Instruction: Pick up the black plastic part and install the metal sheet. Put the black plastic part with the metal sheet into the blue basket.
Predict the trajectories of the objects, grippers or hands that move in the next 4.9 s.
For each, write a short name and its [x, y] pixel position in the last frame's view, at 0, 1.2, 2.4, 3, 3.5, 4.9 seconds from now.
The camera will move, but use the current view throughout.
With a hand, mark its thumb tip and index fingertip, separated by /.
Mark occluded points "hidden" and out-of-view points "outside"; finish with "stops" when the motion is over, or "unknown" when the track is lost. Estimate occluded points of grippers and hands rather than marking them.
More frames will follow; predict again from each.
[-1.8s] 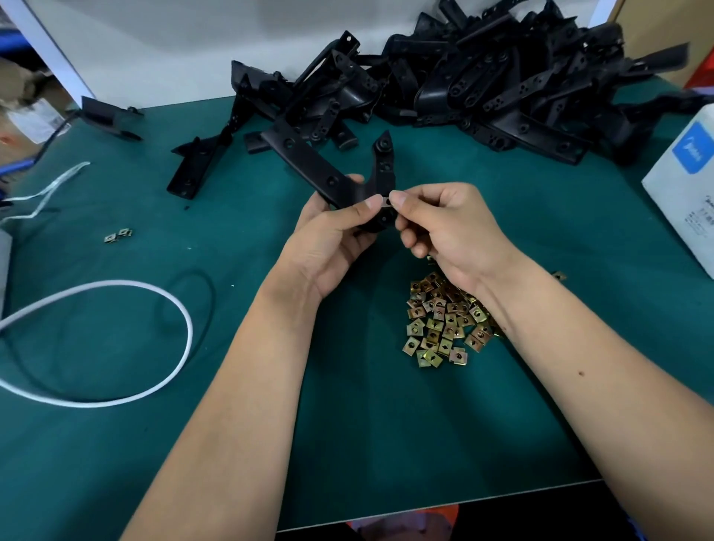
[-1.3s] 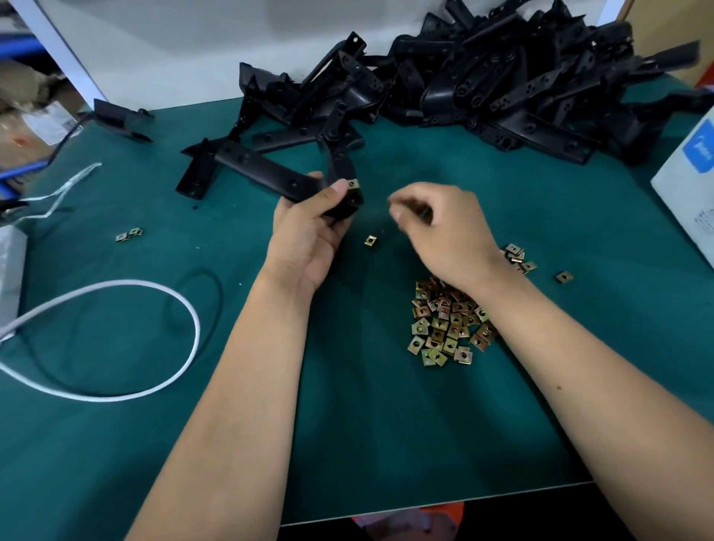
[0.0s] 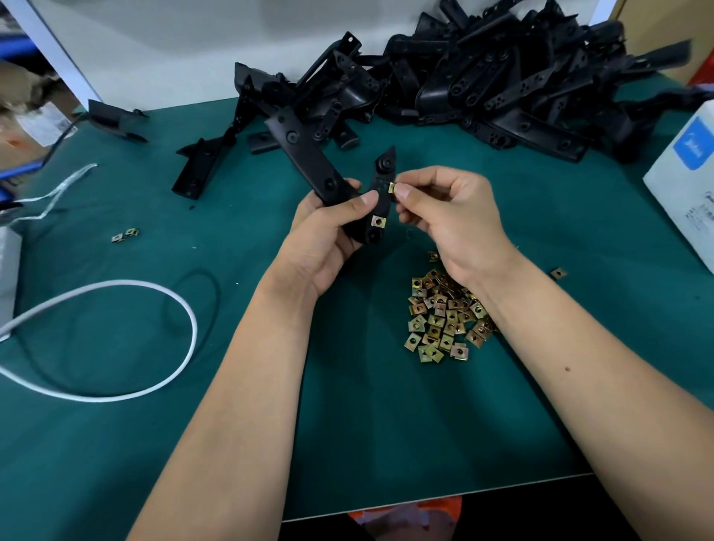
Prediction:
black plastic bracket: [329, 182] [518, 163] hidden hidden hidden hidden
black plastic bracket: [203, 163] [203, 163] [203, 163] [203, 163] [186, 157] [345, 236]
left hand: [377, 201]/[362, 188] [560, 206]/[554, 181] outside [388, 204]/[393, 193] [180, 205]/[175, 197] [358, 212]/[362, 174]
right hand: [395, 193]/[396, 186] [588, 145]/[562, 160] outside [419, 216]/[413, 214] [185, 199]/[171, 172] [424, 259]/[433, 249]

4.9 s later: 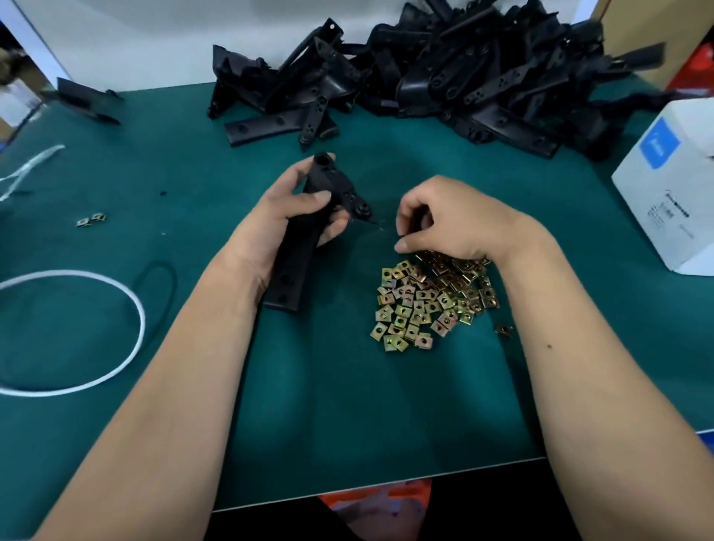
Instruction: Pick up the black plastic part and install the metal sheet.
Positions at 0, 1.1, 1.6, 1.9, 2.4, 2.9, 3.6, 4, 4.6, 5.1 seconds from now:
black plastic bracket: [309, 223] [299, 239] [300, 238] [302, 237] [310, 234] [298, 229] [298, 230] [295, 232] [287, 230] [286, 230]
brass metal clip: hidden [359, 185] [357, 188] [356, 192] [358, 188] [337, 178] [334, 179] [335, 179] [328, 174] [327, 174]
brass metal clip: hidden hidden hidden hidden hidden hidden [368, 207] [366, 201] [362, 191] [358, 195]
left hand: [330, 201]/[335, 163] [343, 195]/[348, 189] [345, 195]/[350, 190] [347, 198]/[354, 189] [352, 195]/[352, 191] [344, 198]/[329, 197] [350, 215]/[336, 197] [350, 216]/[335, 199] [342, 211]/[329, 199] [340, 210]/[331, 196]
right hand: [396, 250]/[405, 241] [363, 176]/[357, 198] [360, 178]/[350, 200] [360, 180]/[360, 210] [378, 157]/[367, 198] [405, 242]/[412, 234] [374, 198]/[366, 206] [373, 201]/[371, 198] [369, 188]/[363, 191] [367, 193]/[358, 190]

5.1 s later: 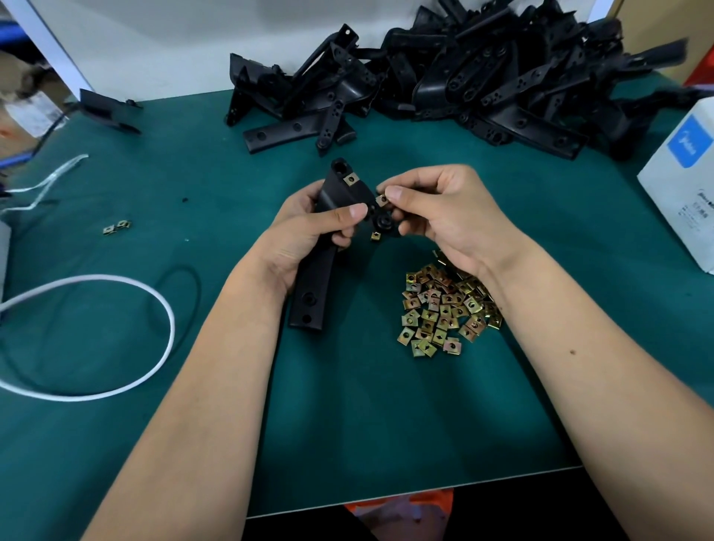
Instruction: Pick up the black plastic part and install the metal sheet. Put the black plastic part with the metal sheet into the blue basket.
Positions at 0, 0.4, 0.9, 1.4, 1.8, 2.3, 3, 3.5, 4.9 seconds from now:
black plastic bracket: [324, 236] [323, 238] [329, 243] [334, 230] [331, 228] [334, 232] [335, 235] [407, 228] hidden
brass metal clip: [351, 178] [351, 181] [359, 187] [350, 173] [342, 163] [347, 169] hidden hidden hidden
brass metal clip: [382, 200] [381, 205] [382, 215] [375, 198] [370, 184] [375, 190] [373, 194] hidden hidden
left hand: [365, 214]/[354, 201] [364, 215]/[355, 202] [370, 220]/[360, 208] [350, 184]/[347, 183] [337, 177]/[333, 164] [341, 181]/[338, 168] [347, 175]/[349, 184] [422, 159]/[433, 174] outside
right hand: [390, 197]/[381, 194] [386, 202]/[380, 199] [386, 208]/[390, 183] [366, 194]/[371, 194] [358, 196]/[371, 197] [360, 197]/[371, 203] [360, 202]/[364, 210] [428, 186]/[436, 175] outside

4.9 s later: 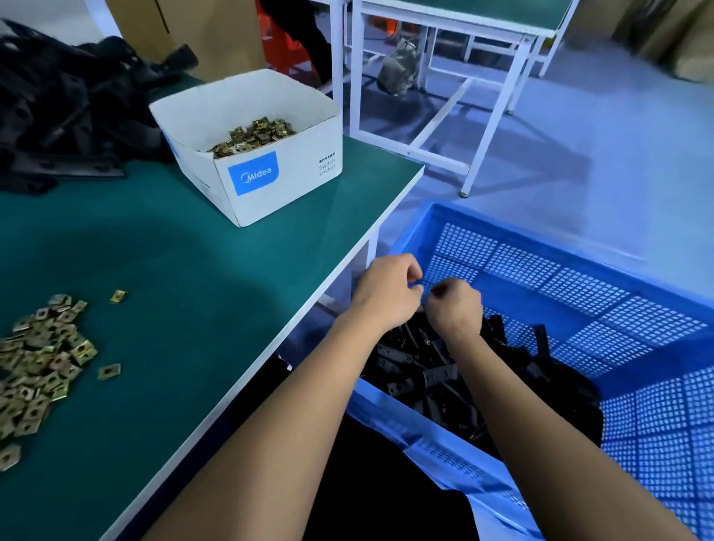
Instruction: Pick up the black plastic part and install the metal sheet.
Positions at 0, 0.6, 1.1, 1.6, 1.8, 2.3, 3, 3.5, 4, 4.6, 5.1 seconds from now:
left hand: [416, 284]/[418, 279] outside outside outside outside outside outside outside outside outside outside
right hand: [434, 296]/[432, 300] outside outside outside outside outside outside outside outside outside outside

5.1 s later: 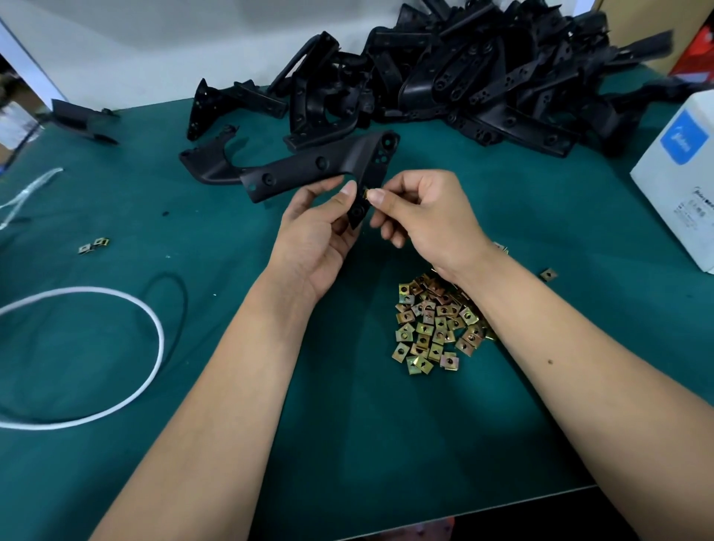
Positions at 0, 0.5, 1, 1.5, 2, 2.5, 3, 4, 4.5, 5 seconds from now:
black plastic bracket: [329, 163] [329, 154] [312, 159] [311, 172] [315, 177] [316, 179] [314, 181] [342, 176] [348, 193] [587, 111]
brass metal clip: [366, 194] [359, 194] [352, 195] [344, 204] [349, 206] [347, 212] [345, 212] [348, 213] [354, 222] [560, 176]
brass metal clip: hidden hidden hidden hidden [378, 175] [376, 187] [371, 184] [381, 206] [386, 217] [640, 170]
silvery metal clip: hidden hidden hidden [377, 209] [376, 238] stops
left hand: [353, 190]/[343, 184] [356, 191]/[338, 174] [341, 192]/[295, 167] [343, 179]/[316, 171] [349, 180]/[325, 177] [352, 186]/[329, 179] [348, 183]/[333, 183] [342, 185]/[306, 182] [360, 236]/[358, 214] [587, 184]/[581, 154]
right hand: [372, 197]/[377, 210] [373, 187]/[382, 207] [399, 296]/[396, 287] [385, 203]/[382, 204] [382, 186]/[378, 182] [380, 195]/[377, 192] [377, 193]/[372, 200] [373, 216]/[374, 191] [385, 228]/[380, 204] [674, 201]/[670, 137]

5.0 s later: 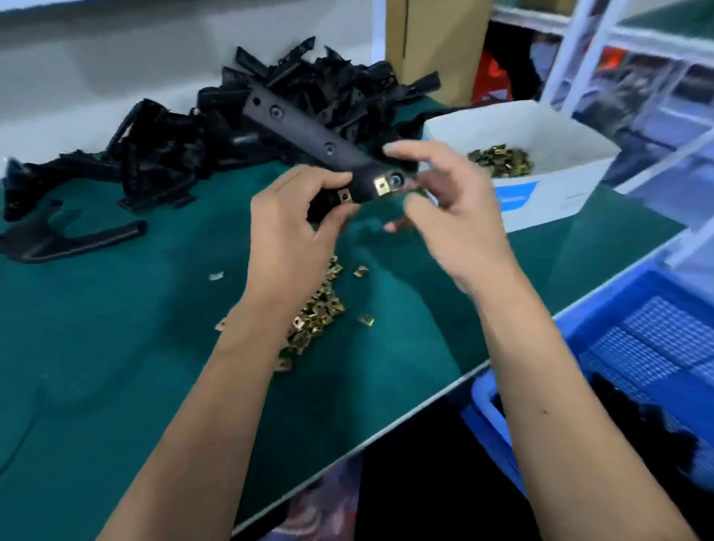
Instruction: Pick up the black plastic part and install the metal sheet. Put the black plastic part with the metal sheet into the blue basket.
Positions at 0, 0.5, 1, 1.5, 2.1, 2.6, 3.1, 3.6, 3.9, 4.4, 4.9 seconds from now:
black plastic bracket: [332, 151] outside [674, 429] hidden hidden hidden hidden hidden hidden hidden hidden
black plastic bracket: [56, 242] [56, 242] [56, 242] [56, 242] [56, 242] [22, 257] [118, 280] [124, 290] [127, 296] [147, 305] [144, 315]
brass metal clip: [345, 196] [713, 421] hidden hidden hidden hidden hidden hidden hidden hidden hidden
brass metal clip: [382, 185] outside hidden hidden hidden hidden hidden hidden hidden hidden hidden
brass metal clip: [221, 325] [221, 325] [221, 325] [221, 325] [221, 325] [221, 325] [218, 301] [216, 279] [215, 267] [211, 239] [207, 247]
left hand: [352, 201]/[343, 180] [709, 439]/outside [632, 427]/[641, 414] [467, 212]/[485, 195] [0, 282]/outside [16, 243]/outside [108, 239]/[115, 221] [124, 246]/[140, 236] [136, 247]/[151, 240] [169, 259]/[186, 248] [181, 265]/[175, 252]
right hand: [409, 203]/[387, 161] outside outside [488, 215]/[478, 200] [71, 283]/[75, 215] [57, 274]/[46, 247] [225, 330]/[220, 319] [207, 300]/[215, 299] [223, 270]/[205, 267] [214, 240]/[209, 236] [210, 244]/[206, 245]

